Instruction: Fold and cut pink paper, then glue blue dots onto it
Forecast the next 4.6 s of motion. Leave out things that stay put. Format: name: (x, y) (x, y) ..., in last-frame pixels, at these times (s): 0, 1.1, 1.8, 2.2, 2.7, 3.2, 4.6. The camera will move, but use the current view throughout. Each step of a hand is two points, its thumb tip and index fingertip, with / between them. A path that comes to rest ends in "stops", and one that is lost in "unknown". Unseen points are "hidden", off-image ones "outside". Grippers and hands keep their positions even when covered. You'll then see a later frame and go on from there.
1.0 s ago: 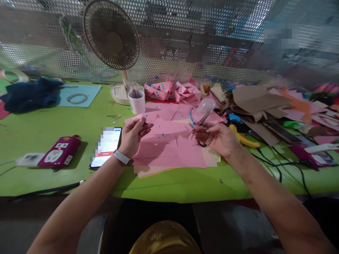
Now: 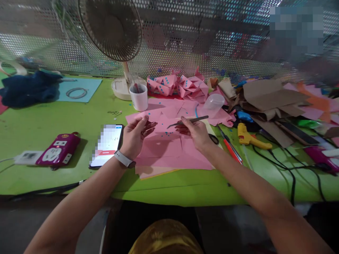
metal tweezers: (189, 121) (187, 126) stops
folded pink paper strip: (137, 117) (142, 124) stops
left hand: (150, 118)/(148, 119) (154, 122)/(153, 124) stops
right hand: (182, 117)/(179, 123) (179, 123)/(177, 127) (178, 124)/(177, 126) stops

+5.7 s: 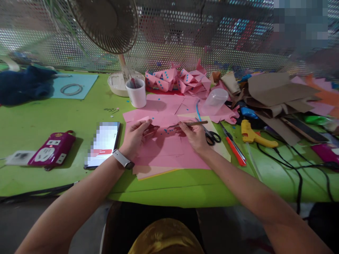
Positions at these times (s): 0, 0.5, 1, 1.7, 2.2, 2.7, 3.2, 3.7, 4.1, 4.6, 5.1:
metal tweezers: (188, 125) (187, 125) (187, 126) (187, 126) (186, 127) (187, 126) (187, 125) (189, 124) (191, 126) (197, 123) (196, 123)
folded pink paper strip: (139, 122) (139, 122) (139, 122) (139, 122) (139, 122) (139, 122) (140, 122) (140, 122) (146, 121) (161, 129) (162, 128)
left hand: (153, 120)/(151, 122) (153, 120)/(151, 123) (153, 121)/(151, 123) (153, 121)/(151, 123) (153, 121)/(151, 123) (153, 121)/(151, 123) (153, 121)/(151, 123) (153, 120)/(151, 122) (156, 122)/(153, 125) (167, 131)/(163, 133) (167, 131)/(163, 132)
right hand: (179, 122)/(178, 125) (178, 123)/(177, 125) (178, 127)/(177, 127) (178, 127)/(177, 127) (178, 127)/(177, 127) (178, 126)/(177, 127) (179, 125)/(177, 126) (181, 122)/(179, 126) (181, 126)/(179, 130) (189, 119)/(186, 124) (188, 119)/(185, 123)

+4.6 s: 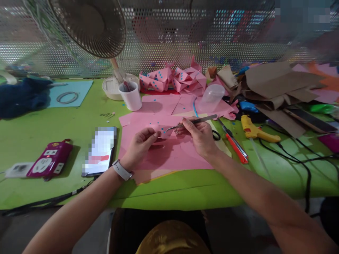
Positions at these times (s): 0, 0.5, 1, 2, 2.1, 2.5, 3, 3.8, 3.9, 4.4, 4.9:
metal tweezers: (192, 123) (191, 123) (191, 122) (190, 124) (191, 123) (191, 134) (187, 140) (188, 139) (188, 139) (191, 124) (190, 125)
right hand: (183, 120)/(181, 124) (182, 120)/(180, 124) (182, 120)/(180, 125) (181, 121)/(179, 125) (182, 120)/(179, 125) (178, 134)/(174, 132) (174, 139)/(168, 138) (174, 138)/(168, 137) (174, 137)/(169, 136) (181, 123)/(178, 127) (180, 122)/(178, 127)

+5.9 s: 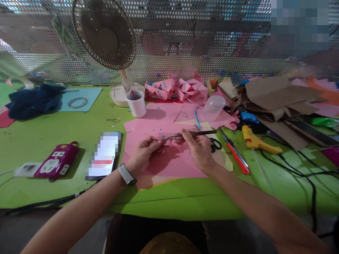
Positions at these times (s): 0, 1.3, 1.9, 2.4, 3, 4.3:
metal tweezers: (192, 134) (185, 144) (185, 146) (187, 137) (204, 127) (195, 154)
folded pink paper strip: (161, 140) (165, 144) (165, 143) (165, 140) (144, 131) (144, 131)
left hand: (164, 142)/(160, 143) (168, 144)/(165, 148) (166, 142)/(163, 150) (163, 141)/(163, 144) (150, 129)/(149, 132) (151, 131)/(152, 134)
right hand: (183, 131)/(179, 135) (173, 142)/(168, 135) (173, 143)/(167, 138) (178, 136)/(173, 128) (193, 127)/(189, 120) unknown

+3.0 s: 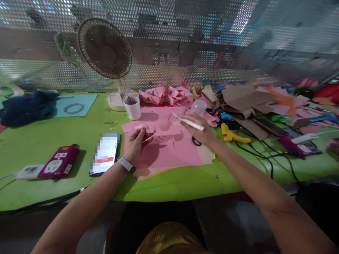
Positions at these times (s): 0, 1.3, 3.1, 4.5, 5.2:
metal tweezers: (189, 123) (185, 146) hidden hidden hidden
yellow hot glue gun: (232, 135) hidden (178, 141) stops
left hand: (148, 128)/(146, 131) (149, 129)/(149, 132) (153, 131)/(153, 135) stops

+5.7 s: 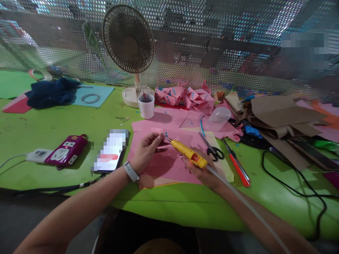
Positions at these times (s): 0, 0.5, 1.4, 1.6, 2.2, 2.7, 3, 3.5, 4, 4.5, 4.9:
folded pink paper strip: (159, 134) (159, 134) (159, 135) (160, 135) (159, 135) (159, 135) (160, 136) (160, 135) (152, 132) (150, 127) (149, 127)
yellow hot glue gun: (189, 154) (189, 154) (185, 157) (184, 158) (191, 160) (185, 160) (183, 162) (182, 162) (258, 141) (255, 154) (257, 154)
left hand: (165, 135)/(164, 140) (165, 135)/(163, 140) (165, 136)/(164, 140) (166, 136)/(164, 140) (164, 135)/(163, 140) (165, 136)/(164, 140) (165, 137)/(164, 141) (165, 137)/(164, 140) (162, 133)/(160, 135) (161, 131)/(158, 132) (159, 130)/(156, 129)
right hand: (184, 162)/(184, 157) (185, 162)/(182, 156) (185, 163)/(182, 155) (187, 163)/(181, 156) (190, 162)/(187, 153) (187, 162)/(182, 154) (186, 164)/(181, 154) (185, 165)/(180, 154) (252, 151)/(252, 139) (259, 160)/(254, 151) (261, 160)/(262, 150)

